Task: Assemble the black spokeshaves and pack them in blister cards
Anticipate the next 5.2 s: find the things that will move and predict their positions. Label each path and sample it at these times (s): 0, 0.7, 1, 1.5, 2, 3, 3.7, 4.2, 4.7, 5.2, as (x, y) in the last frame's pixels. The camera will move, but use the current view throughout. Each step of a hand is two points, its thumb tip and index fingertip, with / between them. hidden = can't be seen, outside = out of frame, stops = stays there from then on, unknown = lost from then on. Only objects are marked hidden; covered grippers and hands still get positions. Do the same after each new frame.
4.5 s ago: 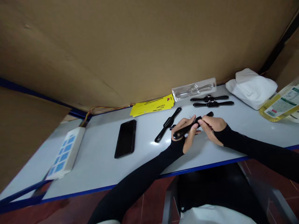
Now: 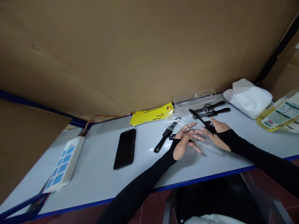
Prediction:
black spokeshave: (209, 126) (201, 143) (200, 152) (196, 156) (192, 153) (194, 147) (193, 145) (192, 144) (191, 140) (154, 122)
clear plastic blister: (196, 134) (184, 154) (185, 161) (186, 162) (187, 162) (192, 153) (189, 154) (190, 150) (192, 146) (153, 121)
yellow backing card: (151, 114) (151, 114) (151, 114) (151, 114) (151, 114) (151, 114) (151, 114) (157, 106) (209, 99) (204, 112)
left hand: (193, 129)/(197, 123) (190, 128)/(200, 142) (194, 150)/(202, 151) (196, 144)/(203, 157) (194, 160)/(201, 155) (193, 149)/(203, 148) (193, 149)/(204, 147) (192, 145)/(203, 142) (192, 139)/(200, 136) (153, 119)/(153, 114)
right hand: (204, 128)/(207, 126) (206, 142)/(205, 139) (206, 152)/(205, 147) (206, 151)/(203, 152) (205, 147)/(197, 150) (188, 117)/(185, 111) (161, 111)/(161, 106) (166, 97)/(166, 89) (225, 84)/(232, 84) (226, 100)/(223, 93)

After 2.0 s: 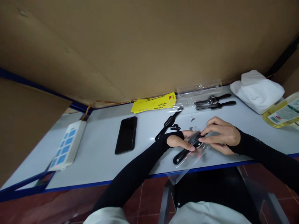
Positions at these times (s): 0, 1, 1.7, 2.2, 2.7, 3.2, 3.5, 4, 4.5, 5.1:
black spokeshave: (194, 144) (196, 138) (195, 137) (194, 135) (194, 131) (156, 111) (152, 109) (152, 110) (149, 109) (152, 110)
clear plastic blister: (189, 151) (194, 144) (192, 144) (192, 140) (192, 137) (155, 109) (152, 109) stops
yellow backing card: (154, 102) (154, 102) (154, 102) (160, 93) (216, 90) (211, 102) (214, 100) (213, 101) (216, 102) (211, 105)
left hand: (196, 150)/(204, 147) (195, 140)/(205, 140) (194, 140)/(206, 139) (194, 135)/(205, 134) (194, 130)/(202, 128) (154, 108)/(155, 102) (150, 107)/(148, 105) (151, 107)/(148, 105) (148, 106)/(145, 106) (151, 107)/(148, 106)
right hand: (208, 139)/(200, 141) (190, 108)/(188, 102) (163, 101)/(164, 95) (169, 84)/(170, 76) (235, 75)/(242, 75) (235, 91)/(233, 84) (238, 92)/(238, 84) (234, 95)/(235, 88) (236, 96)/(236, 88) (231, 98)/(234, 93)

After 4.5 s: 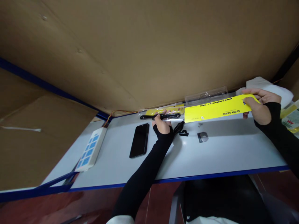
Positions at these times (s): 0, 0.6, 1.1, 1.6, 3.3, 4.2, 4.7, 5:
black spokeshave: (225, 111) (225, 111) (225, 111) (225, 111) (225, 111) (224, 114) (220, 114) (214, 108)
clear plastic blister: hidden hidden hidden hidden (205, 108) (180, 124) (194, 132) (195, 133)
yellow backing card: (221, 108) (217, 110) (184, 120) (179, 116) (124, 130) (120, 133) stops
left hand: (160, 114)/(157, 113) (162, 114)/(160, 114) (185, 116)/(180, 112) (179, 112)/(179, 111) (132, 119)/(122, 123) (189, 124)/(189, 115) (194, 126)/(195, 121) (193, 124)/(195, 120)
right hand: (241, 101)/(240, 94) (236, 104)/(239, 99) unknown

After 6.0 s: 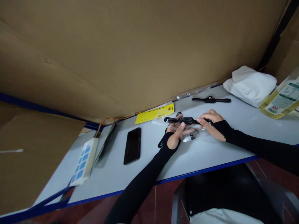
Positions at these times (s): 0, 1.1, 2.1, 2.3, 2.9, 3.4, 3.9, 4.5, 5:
black spokeshave: (188, 121) (185, 126) (185, 125) (185, 125) (187, 119) (191, 133) (190, 147) (189, 139) (160, 125)
clear plastic blister: (183, 126) (183, 127) (184, 128) (184, 128) (186, 128) (183, 144) (190, 154) (193, 145) (164, 124)
left hand: (184, 123)/(181, 113) (180, 120)/(184, 116) (181, 120)/(185, 117) (184, 123)/(184, 115) (175, 117)/(183, 113) (178, 121)/(198, 129) (197, 152)/(200, 146) (190, 128)/(196, 131) (151, 119)/(158, 117)
right hand: (196, 120)/(200, 128) (194, 130)/(193, 126) (198, 127)/(197, 130) (198, 127)/(197, 130) (201, 120)/(197, 121) (203, 124)/(199, 124) (199, 131)/(196, 133) (206, 110)/(204, 110) (162, 109)/(161, 104)

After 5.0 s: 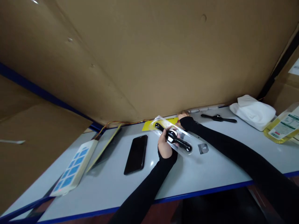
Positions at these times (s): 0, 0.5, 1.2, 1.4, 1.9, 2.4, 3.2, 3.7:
black spokeshave: (172, 136) (175, 139) (165, 129) (162, 128) (165, 128) (168, 129) stops
clear plastic blister: (172, 136) (175, 139) (164, 128) (162, 126) (164, 126) (167, 128) stops
yellow backing card: (161, 123) (170, 119) (214, 119) (222, 119) (221, 119) (219, 123) (221, 122) (220, 124)
left hand: (166, 129)/(171, 128) (178, 135)/(175, 131) (165, 121)/(163, 126) (163, 122)/(158, 125) (165, 122)/(160, 125) (170, 123)/(165, 125) (168, 123)/(162, 126) (172, 125)/(165, 125)
right hand: (171, 121)/(171, 116) (182, 121)/(184, 121) (229, 113)/(232, 103) (235, 116)/(235, 108) (232, 115)/(233, 109) (231, 120)/(230, 113) (235, 119)/(232, 111) (231, 122)/(231, 113)

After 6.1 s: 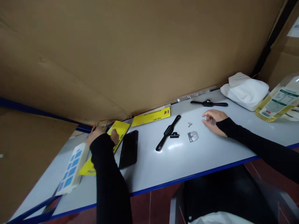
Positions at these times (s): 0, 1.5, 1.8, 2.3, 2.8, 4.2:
black spokeshave: (208, 103) (220, 125) (240, 114) (204, 105) (186, 106) (167, 120)
clear plastic blister: (195, 95) (202, 93) (193, 101) (191, 117) (182, 112) (169, 118)
right hand: (204, 121)/(203, 118) (228, 129)/(230, 127) (253, 123)/(248, 122) (203, 115)/(212, 116) (192, 113)/(203, 117) (186, 121)/(187, 120)

